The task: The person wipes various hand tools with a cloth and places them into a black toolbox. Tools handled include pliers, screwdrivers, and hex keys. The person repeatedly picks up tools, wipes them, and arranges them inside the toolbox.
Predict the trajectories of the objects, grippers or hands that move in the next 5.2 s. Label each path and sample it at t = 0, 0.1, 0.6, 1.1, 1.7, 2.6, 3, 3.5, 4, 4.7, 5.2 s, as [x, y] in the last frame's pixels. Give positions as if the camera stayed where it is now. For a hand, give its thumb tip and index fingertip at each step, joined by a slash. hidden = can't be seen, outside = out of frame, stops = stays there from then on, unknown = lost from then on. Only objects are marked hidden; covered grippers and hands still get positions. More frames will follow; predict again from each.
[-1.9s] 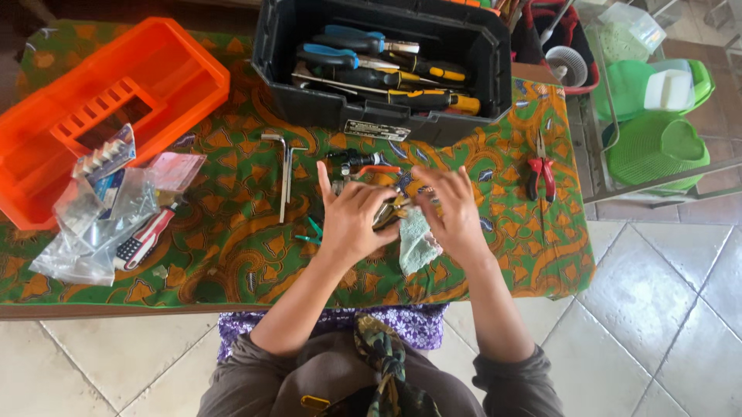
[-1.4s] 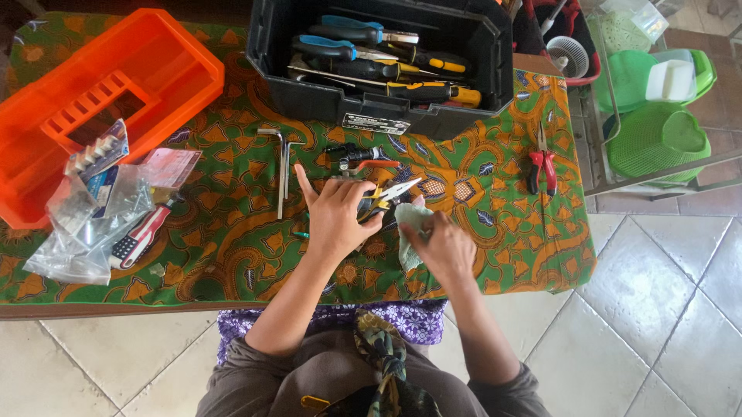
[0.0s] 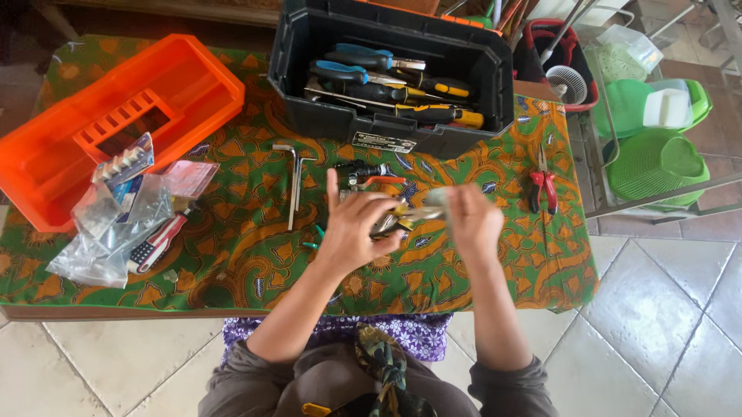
yellow and black needle-nose pliers: [394, 217] [392, 211] [393, 184] [399, 195] [406, 191] [391, 199] [401, 198] [392, 206] [397, 211] [382, 209] [383, 212]
pale green wiping cloth: [441, 202] [454, 205] [412, 186] [414, 195] [427, 199] [407, 207] [421, 203] [425, 191] [437, 194] [395, 198] [395, 214]
left hand: [405, 231]/[399, 203] [395, 222]/[390, 197] [384, 195]/[393, 177] [399, 203]/[399, 192] [410, 208]/[403, 172] [389, 201]/[396, 185] [418, 217]/[399, 175] [403, 220]/[391, 191] [409, 233]/[396, 197] [386, 221]/[381, 198] [382, 225]/[375, 207]
right hand: [451, 188]/[453, 197] [471, 183]/[465, 190] [403, 219]/[416, 188] [407, 214]/[419, 192] [419, 217]/[426, 207] [399, 221]/[408, 209] [418, 222]/[424, 208] [441, 205]/[432, 193] [446, 192]/[440, 175] [398, 209]/[405, 196] [395, 216]/[407, 204]

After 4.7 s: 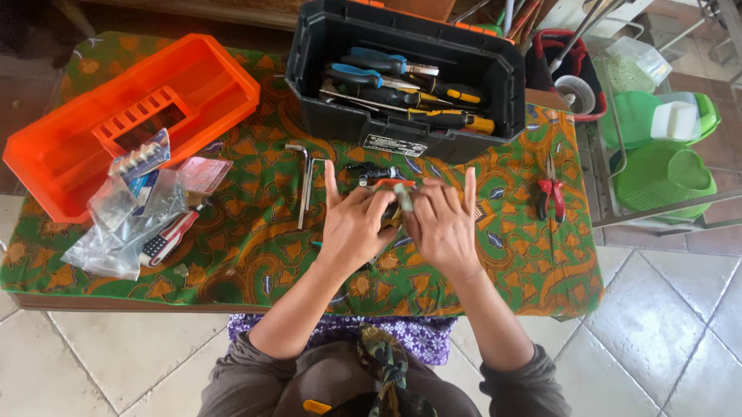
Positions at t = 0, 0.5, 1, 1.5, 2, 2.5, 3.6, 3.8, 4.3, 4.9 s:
yellow and black needle-nose pliers: [392, 210] [393, 212] [387, 219] [388, 211] [394, 214] [411, 227] [392, 187] [392, 193] [398, 197] [403, 204]
pale green wiping cloth: [405, 199] [404, 215] [433, 235] [420, 198] [425, 193] [443, 200] [435, 217] [433, 217] [430, 203] [417, 226]
left hand: [395, 221]/[392, 198] [391, 225]/[385, 207] [385, 239]/[382, 217] [400, 223]/[384, 200] [410, 234]/[397, 210] [420, 242]/[412, 225] [384, 192]/[392, 179] [390, 196]/[393, 184] [395, 200]/[391, 194] [399, 203]/[403, 193]
right hand: [407, 209]/[415, 198] [404, 217]/[416, 205] [423, 231]/[441, 227] [428, 202]/[423, 184] [430, 199]/[425, 176] [459, 187]/[436, 180] [445, 215]/[449, 200] [443, 217]/[444, 206] [428, 211]/[442, 204] [427, 211]/[424, 205]

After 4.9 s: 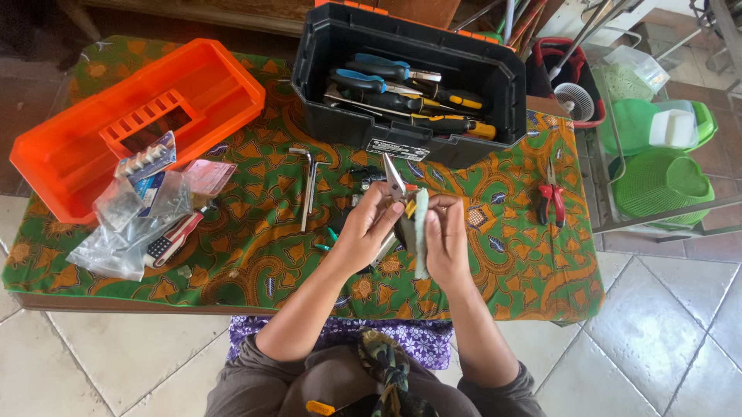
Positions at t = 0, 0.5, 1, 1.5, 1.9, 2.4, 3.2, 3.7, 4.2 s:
yellow and black needle-nose pliers: [406, 205] [405, 201] [402, 200] [390, 200] [392, 203] [401, 197] [410, 214] [405, 220] [399, 213]
pale green wiping cloth: [420, 227] [417, 224] [415, 216] [441, 203] [408, 193] [422, 201] [429, 199] [442, 209] [419, 199]
left hand: [402, 205]/[406, 194] [398, 196]/[403, 190] [409, 216]/[396, 176] [392, 205]/[392, 186] [393, 210]/[393, 183] [397, 210]/[393, 182] [408, 227]/[415, 203] [404, 230]/[407, 214] [401, 216]/[399, 205]
right hand: [430, 212]/[427, 206] [420, 218]/[418, 212] [416, 224]/[418, 212] [451, 206]/[453, 191] [407, 211]/[413, 180] [416, 210]/[420, 189] [439, 198]/[431, 180] [460, 187]/[447, 182] [433, 208]/[423, 173]

